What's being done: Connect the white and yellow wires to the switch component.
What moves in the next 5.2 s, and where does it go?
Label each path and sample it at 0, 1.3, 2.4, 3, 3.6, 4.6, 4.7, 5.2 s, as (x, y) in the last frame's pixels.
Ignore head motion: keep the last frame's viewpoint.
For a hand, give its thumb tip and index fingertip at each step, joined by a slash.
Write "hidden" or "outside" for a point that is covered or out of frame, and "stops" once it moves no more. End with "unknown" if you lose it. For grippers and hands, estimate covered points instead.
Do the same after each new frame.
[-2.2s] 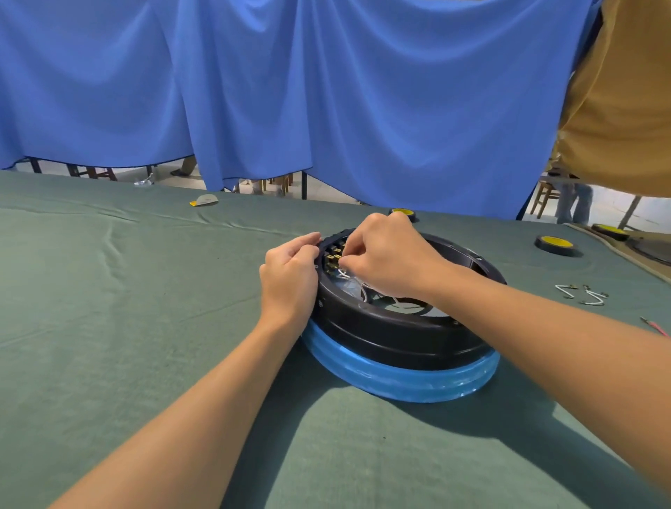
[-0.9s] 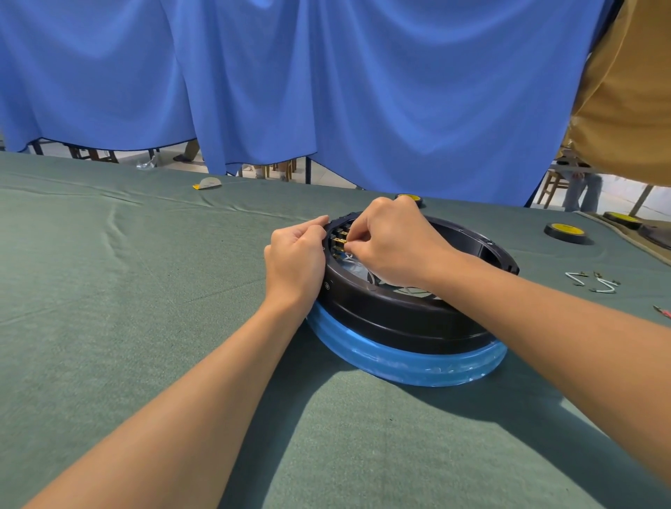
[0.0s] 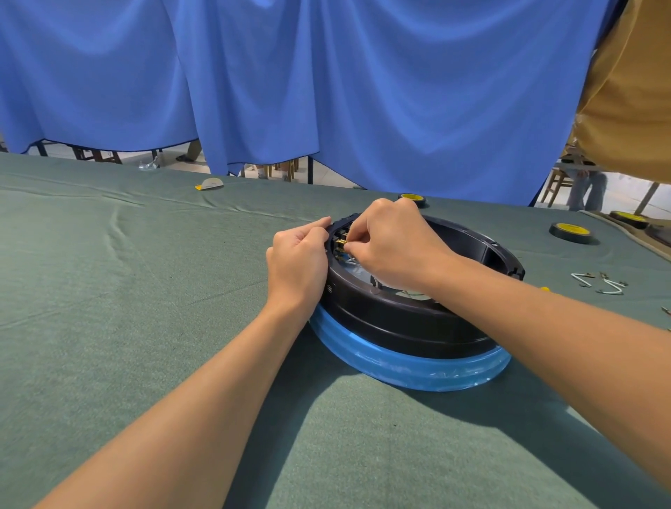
round black and blue appliance housing: (415, 306) (429, 298) (433, 298) (425, 305) (425, 305) (412, 306) stops
short white wire: (347, 251) hidden hidden hidden hidden (375, 260) stops
short white wire: (613, 285) hidden (602, 235) (476, 248) (424, 205) (376, 244) stops
left hand: (317, 231)/(327, 214) (454, 249)/(424, 263) (449, 251)/(427, 271) (443, 229)/(458, 225) (416, 208)/(406, 193) (333, 233)/(338, 219) stops
right hand: (344, 233)/(346, 246) (593, 301)/(588, 306) (632, 243)/(616, 233) (525, 259)/(500, 239) (413, 202)/(418, 201) (369, 231)/(364, 234) stops

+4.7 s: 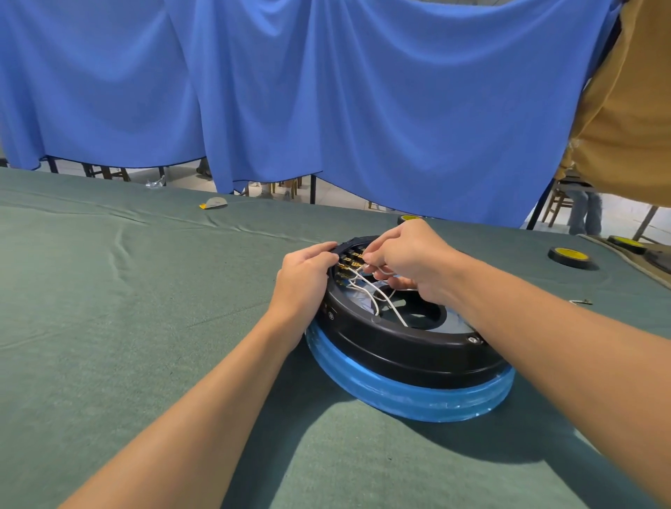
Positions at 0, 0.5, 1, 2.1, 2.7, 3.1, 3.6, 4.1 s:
short white wire: (374, 269) (373, 270) (372, 270) (360, 263) (354, 263) (347, 268) (363, 271) (380, 274)
left hand: (331, 257)/(338, 243) (331, 258)/(339, 243) (331, 259)/(340, 245) (332, 261)/(339, 244) (330, 261)/(338, 244) (331, 261)/(344, 243) (453, 254)/(446, 253) (528, 287)/(501, 286)
right hand: (367, 256)/(363, 258) (367, 254)/(359, 257) (365, 250)/(356, 252) (355, 253)/(355, 255) (351, 253)/(352, 258) (348, 250)/(350, 256) (541, 258)/(524, 264) (545, 296)/(560, 327)

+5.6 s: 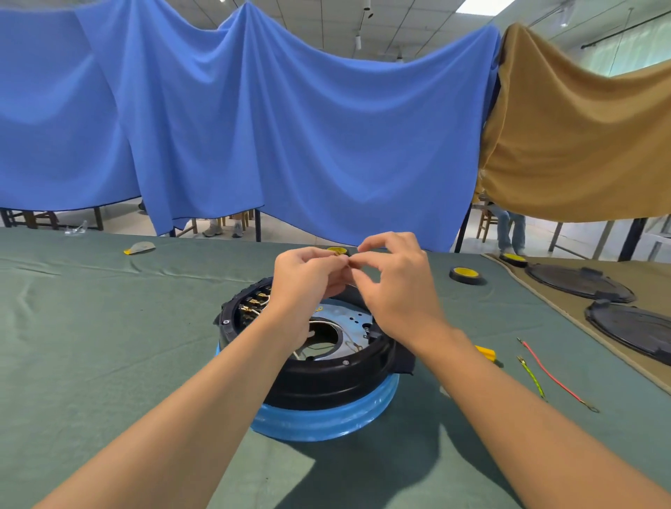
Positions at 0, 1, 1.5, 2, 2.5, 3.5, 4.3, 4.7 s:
round black and blue appliance housing: (315, 359) (316, 360) (315, 360) (315, 361) (315, 361) (318, 358) (308, 352) (297, 367)
short white wire: (349, 262) (276, 291) (270, 297) (269, 298) (265, 297) (258, 315) stops
left hand: (342, 259)/(347, 260) (256, 290)/(263, 278) (250, 293)/(265, 279) (249, 293)/(264, 279) (249, 294)/(263, 279) (249, 290)/(261, 278) (297, 299)/(293, 293) (334, 321)/(332, 309)
right hand: (353, 267)/(349, 262) (283, 287)/(283, 296) (289, 294)/(286, 301) (288, 294)/(283, 300) (284, 293)/(281, 298) (329, 266)/(319, 272) (369, 293)/(369, 308) (359, 300)/(353, 305)

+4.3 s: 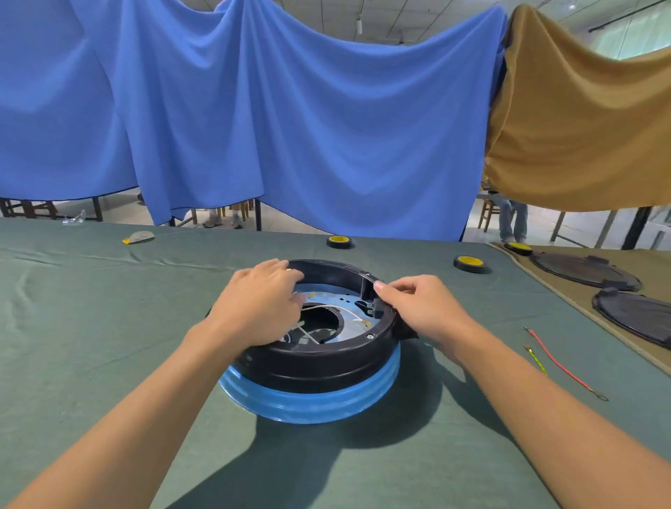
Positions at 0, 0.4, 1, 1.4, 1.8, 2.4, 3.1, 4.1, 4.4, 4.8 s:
round black and blue appliance housing: (311, 341) (301, 357) (300, 370) (301, 370) (305, 367) (303, 365) stops
long white wire: (335, 307) (337, 303) (338, 294) (284, 313) (326, 286) (341, 303) hidden (302, 302) stops
yellow-green wire: (536, 359) (536, 359) (536, 359) (536, 359) (536, 359) (536, 359) (536, 359) (537, 355) (537, 354) (489, 344)
left hand: (300, 287)/(296, 282) (338, 309)/(336, 298) (366, 297)/(344, 316) (330, 260)/(343, 260) (330, 279)/(331, 287) (345, 295)/(344, 299) (348, 296)/(346, 300) (440, 335)/(422, 341) (441, 334)/(425, 339) (437, 298)/(438, 285)
right hand: (373, 282)/(373, 296) (364, 289)/(357, 294) (371, 284)/(363, 287) (369, 315)/(363, 284) (369, 314)/(363, 284) (370, 315)/(363, 284) (368, 310)/(361, 281) (544, 354)/(522, 342) (547, 354)/(545, 346) (468, 335)/(463, 305)

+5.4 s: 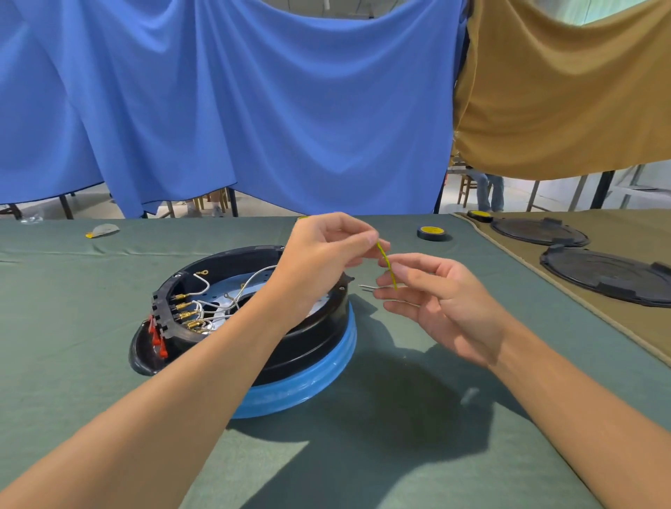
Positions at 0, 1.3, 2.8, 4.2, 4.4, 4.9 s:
yellow-green wire: (389, 265) (307, 273) (314, 270) hidden hidden hidden
red wire: (500, 315) (500, 315) (500, 315) (370, 276) (334, 249) (306, 272)
left hand: (371, 237)/(375, 241) (308, 267)/(305, 272) (308, 260)/(298, 255) (358, 244)/(363, 238) (328, 199)/(338, 204) (299, 262)/(304, 267)
right hand: (395, 270)/(381, 264) (324, 273)/(319, 267) (324, 271)/(316, 271) (360, 256)/(357, 259) (361, 242)/(356, 255) (325, 261)/(324, 261)

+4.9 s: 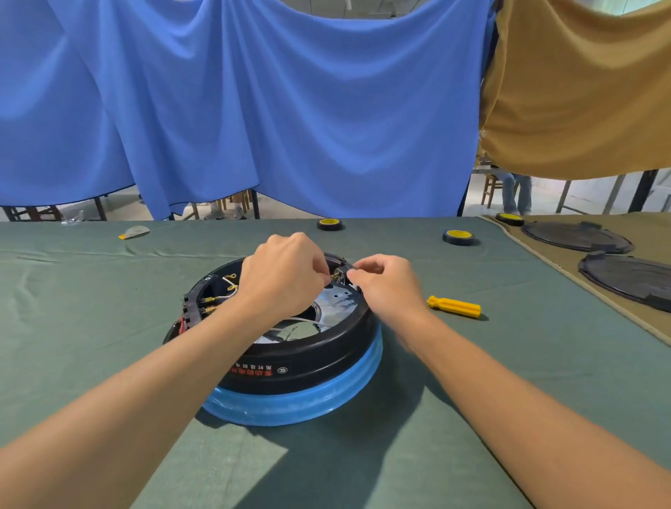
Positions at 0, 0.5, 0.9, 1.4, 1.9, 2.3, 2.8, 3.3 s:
round black and blue appliance housing: (283, 340) (281, 339) (282, 337) (280, 337) (280, 339) (303, 309) (304, 293) (309, 288)
red wire: (331, 279) (333, 284) (282, 319) (332, 285) (333, 281) (339, 265) stops
yellow-handled screwdriver: (447, 305) (447, 305) (447, 305) (447, 305) (447, 305) (447, 305) (435, 302) (428, 301)
left hand: (324, 268)/(329, 274) (335, 276)/(333, 275) (336, 278)/(327, 275) (337, 275)/(331, 274) (339, 275)/(328, 274) (290, 247)/(281, 266) (346, 286)/(327, 278) (352, 287)/(343, 274)
right hand: (351, 268)/(349, 267) (352, 273)/(349, 269) (350, 274)/(347, 273) (349, 274)/(345, 272) (352, 272)/(349, 272) (374, 265)/(367, 270) (442, 301)/(442, 302) (427, 297)/(438, 294)

